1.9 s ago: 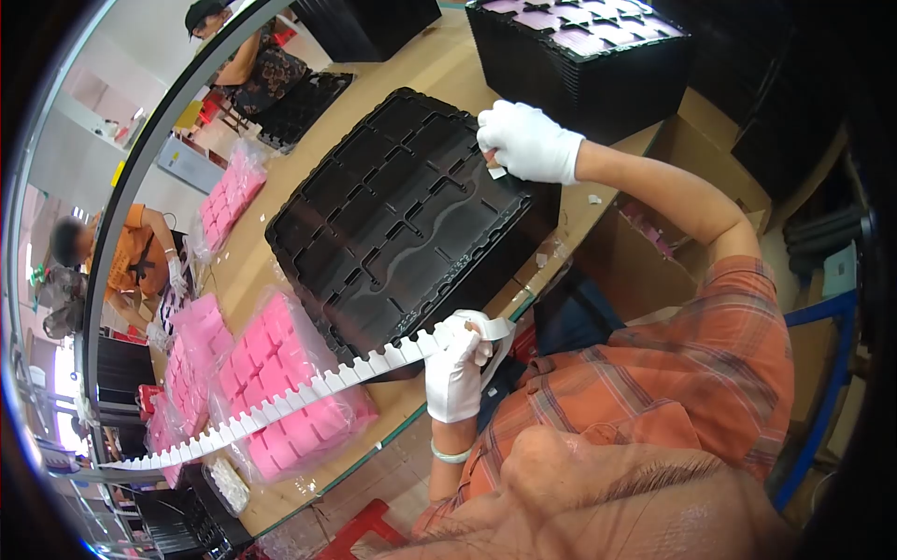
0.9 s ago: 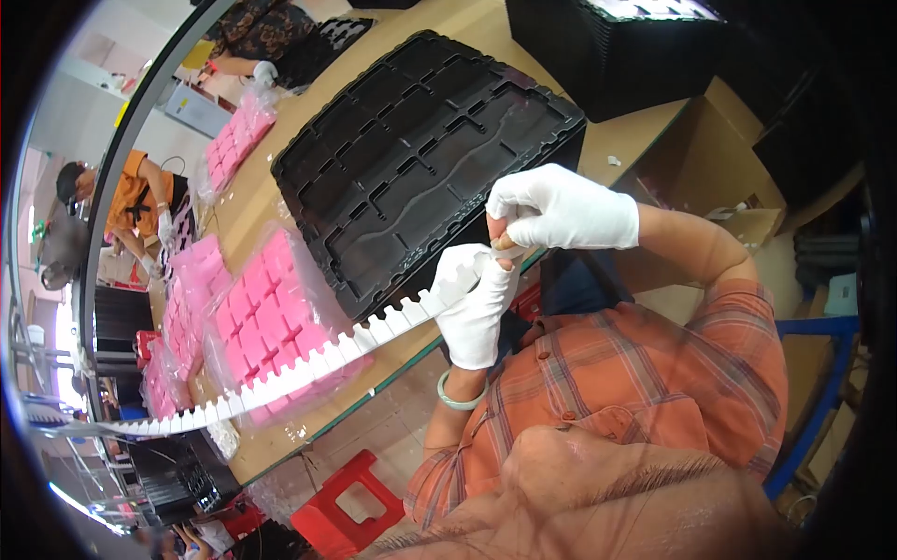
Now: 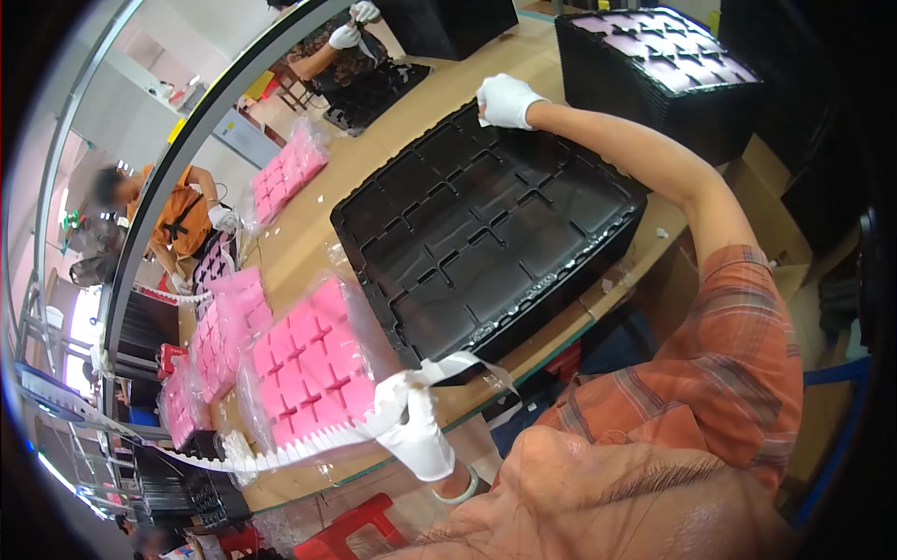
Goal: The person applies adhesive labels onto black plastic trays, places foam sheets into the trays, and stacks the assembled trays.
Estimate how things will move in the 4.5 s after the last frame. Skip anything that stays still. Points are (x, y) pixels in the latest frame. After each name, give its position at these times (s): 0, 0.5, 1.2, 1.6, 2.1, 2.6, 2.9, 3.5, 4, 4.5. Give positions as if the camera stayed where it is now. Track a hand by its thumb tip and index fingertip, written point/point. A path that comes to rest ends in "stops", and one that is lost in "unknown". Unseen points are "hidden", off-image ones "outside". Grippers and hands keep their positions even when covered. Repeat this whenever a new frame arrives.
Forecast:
white notched label strip: (315, 444) (278, 446) (242, 518) (174, 473) stops
pink foam sheet: (311, 371) (311, 371) (311, 371) (316, 372) (319, 377) (321, 378) (320, 384) (327, 366) (376, 306) (488, 232)
left hand: (417, 386)/(414, 381) (365, 425)/(369, 423) (330, 490)/(320, 483) (330, 305)/(323, 304) (328, 312)/(322, 309) (309, 319)/(306, 318) (263, 340)/(256, 332) (278, 345)/(261, 339) (238, 350)/(235, 327) (365, 228)/(365, 227)
right hand: (484, 113)/(486, 109) (484, 114)/(485, 111) (681, 127)/(689, 143) (609, 199)/(619, 218) (401, 289)/(419, 294) (300, 315)/(320, 304) (278, 327)/(296, 318) (299, 334)/(311, 332) (499, 161)/(488, 162) (528, 110)/(531, 118)

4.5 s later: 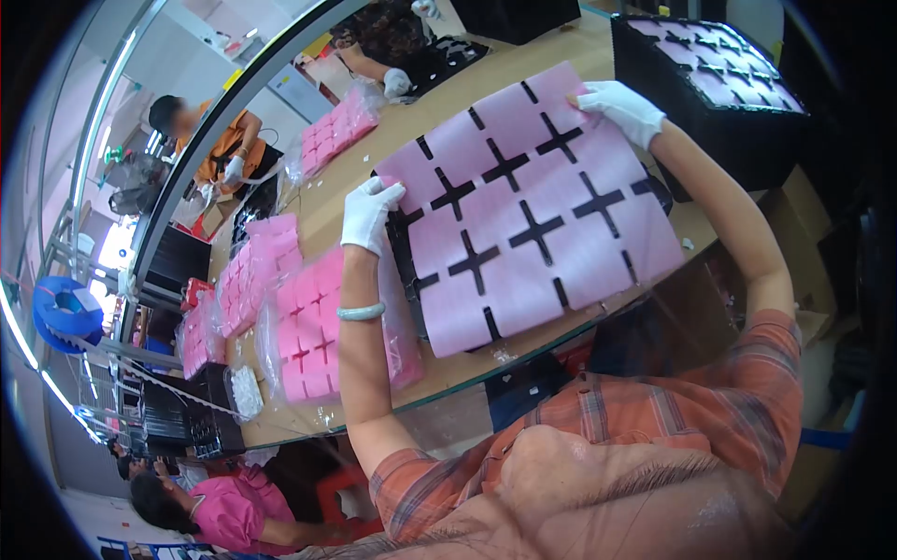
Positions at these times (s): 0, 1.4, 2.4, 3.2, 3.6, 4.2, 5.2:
pink foam sheet: (519, 210) (508, 197) (500, 202) (493, 207) (505, 204) (505, 204) (506, 194)
left hand: (403, 188)/(402, 187) (388, 180)/(387, 153) (367, 194)/(369, 181) (373, 198)/(365, 183) (394, 179)/(377, 160) (389, 177)/(380, 151) (377, 195)/(387, 177)
right hand: (570, 101)/(574, 109) (550, 97)/(532, 87) (427, 127)/(427, 135) (398, 163)/(397, 160) (407, 121)/(391, 117) (459, 133)/(440, 137) (553, 97)/(527, 95)

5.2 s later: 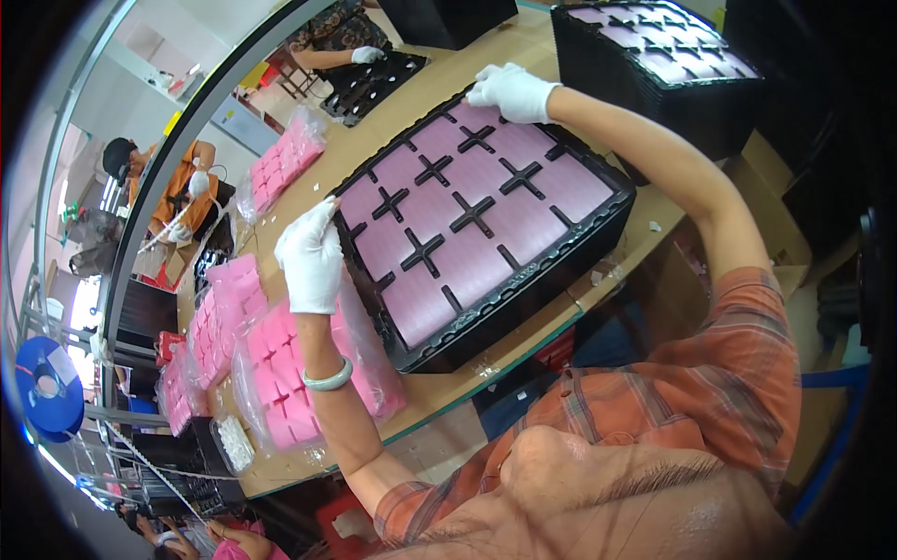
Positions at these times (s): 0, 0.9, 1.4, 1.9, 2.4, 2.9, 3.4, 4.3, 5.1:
white notched label strip: (175, 472) (175, 472) (175, 472) (175, 472) hidden hidden hidden (324, 481) (285, 418)
black plastic tray: (465, 213) (465, 213) (460, 208) (469, 201) (631, 37) (672, 48) (659, 36) stops
pink foam sheet: (462, 210) (462, 210) (462, 210) (470, 197) (636, 36) (676, 48) (659, 36) stops
left hand: (328, 228)/(336, 207) (449, 350)/(416, 319) (393, 367)/(378, 346) (390, 364)/(370, 326) (619, 87)/(619, 89) (666, 89)/(653, 89) (693, 244)/(685, 219) (348, 467)/(344, 468) (432, 444)/(439, 429)
right hand: (497, 99)/(470, 100) (612, 196)/(578, 190) (642, 172)/(626, 164) (637, 183)/(620, 171) (753, 73)/(743, 65) (772, 90)/(768, 87) (751, 122)/(744, 115) (506, 385)/(519, 381) (464, 430)/(450, 434)

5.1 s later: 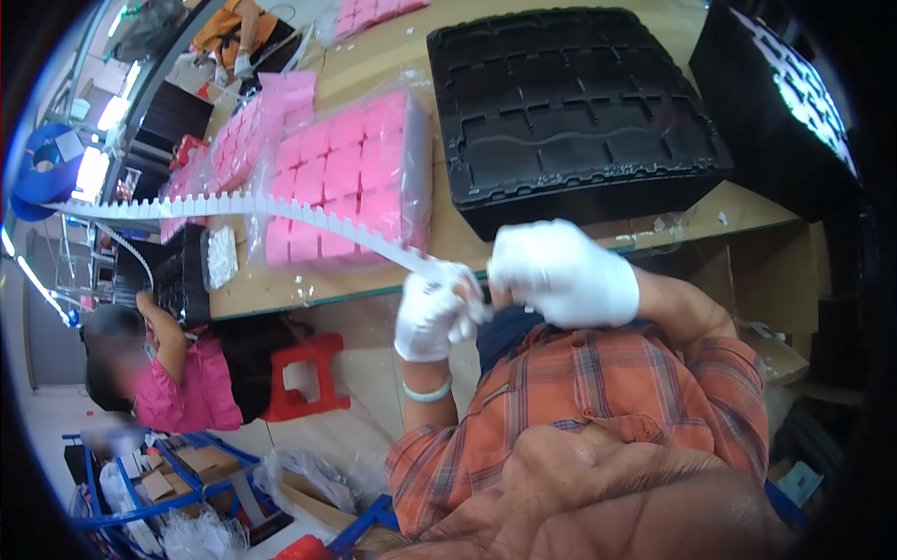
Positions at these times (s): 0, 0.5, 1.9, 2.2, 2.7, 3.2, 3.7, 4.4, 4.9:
white notched label strip: (301, 214) (298, 227) (325, 196) (337, 160) (293, 204) (293, 200) (294, 213) stops
small white adhesive label: (484, 311) (487, 144) hidden hidden hidden hidden hidden hidden hidden
small white adhesive label: hidden hidden (521, 204) (492, 118) (463, 48) (463, 49) hidden hidden hidden
left hand: (457, 297)/(469, 286) (423, 214)/(431, 213) (489, 200)/(496, 206) (503, 229)/(511, 242) (398, 178)/(406, 183) (404, 189)/(412, 189) (436, 218)/(444, 218) (395, 227)/(407, 213) (75, 191)/(77, 197)
right hand: (511, 289)/(499, 284) (494, 129)/(498, 127) (542, 197)/(527, 184) (516, 246)/(518, 244) (462, 41)/(467, 37) (464, 44)/(467, 41) (695, 123)/(703, 127) (545, 231)/(543, 233) (528, 256)/(528, 259)

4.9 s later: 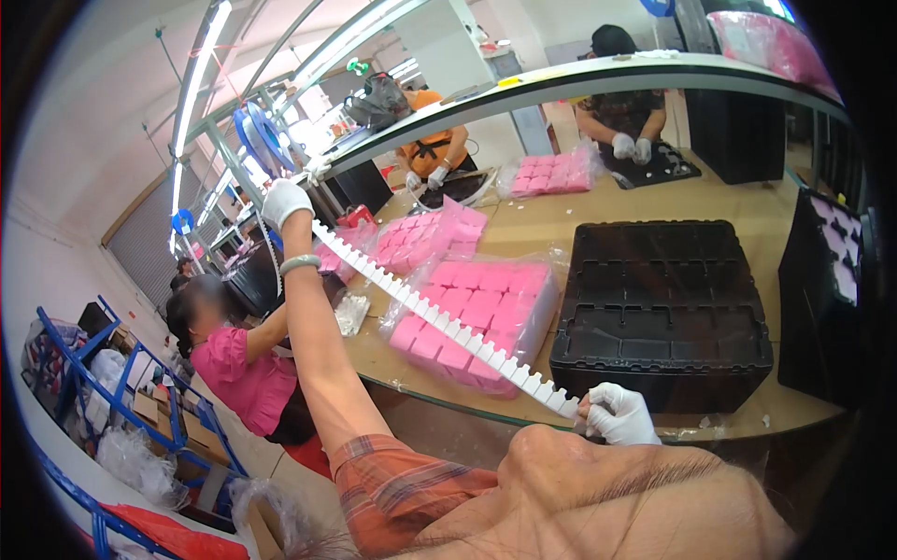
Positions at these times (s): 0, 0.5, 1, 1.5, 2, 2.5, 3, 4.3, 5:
white notched label strip: (435, 315) (485, 427) (572, 379) (545, 372) (544, 362) (535, 357) (533, 365) (479, 322) (450, 318)
black plastic tray: (662, 294) (662, 294) (662, 294) (662, 294) (662, 294) (662, 294) (662, 294) (662, 294) (655, 322)
small white adhesive label: hidden hidden hidden hidden (738, 337) (739, 340) (740, 340) hidden (746, 354)
left hand: (288, 185)/(285, 189) (381, 362)/(374, 359) (653, 452)/(649, 421) (655, 404)/(661, 388) (640, 388)/(642, 379) (635, 393)/(638, 390) (638, 404)/(639, 399) (561, 338)/(559, 343) (516, 366)/(538, 379)
right hand: (583, 408)/(582, 410) (648, 422)/(646, 423) (673, 368)/(669, 367) (649, 443)/(656, 436) (745, 327)/(746, 325) (746, 325)/(748, 324) (748, 333)/(751, 330) (717, 236)/(718, 235) (716, 233)/(718, 231)

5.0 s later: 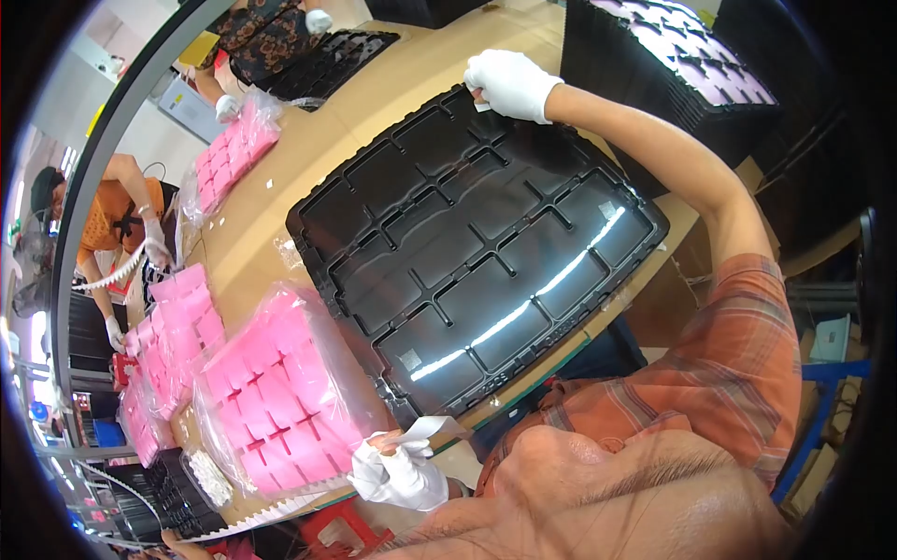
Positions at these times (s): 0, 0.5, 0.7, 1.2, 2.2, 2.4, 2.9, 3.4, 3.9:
white notched label strip: (287, 507) (275, 516) (258, 520) (249, 525) (190, 559) stops
black plastic tray: (469, 252) (470, 245) (469, 231) stops
small white adhesive label: (481, 106) (487, 112) (510, 103) hidden hidden hidden hidden hidden hidden
left hand: (377, 437)/(406, 419) (370, 464)/(367, 461) (344, 481)/(352, 484) (390, 547)/(396, 553) (619, 402)/(607, 415) (540, 452)/(539, 440) (305, 376)/(288, 366) (278, 373)/(277, 369) (278, 384)/(277, 379)
right hand: (481, 93)/(481, 89) (491, 106)/(495, 101) (521, 95)/(519, 94) (724, 227)/(718, 210) (730, 414)/(663, 301) (651, 333)/(612, 333) (666, 265)/(638, 281) (451, 364)/(450, 377) (231, 353)/(256, 327)

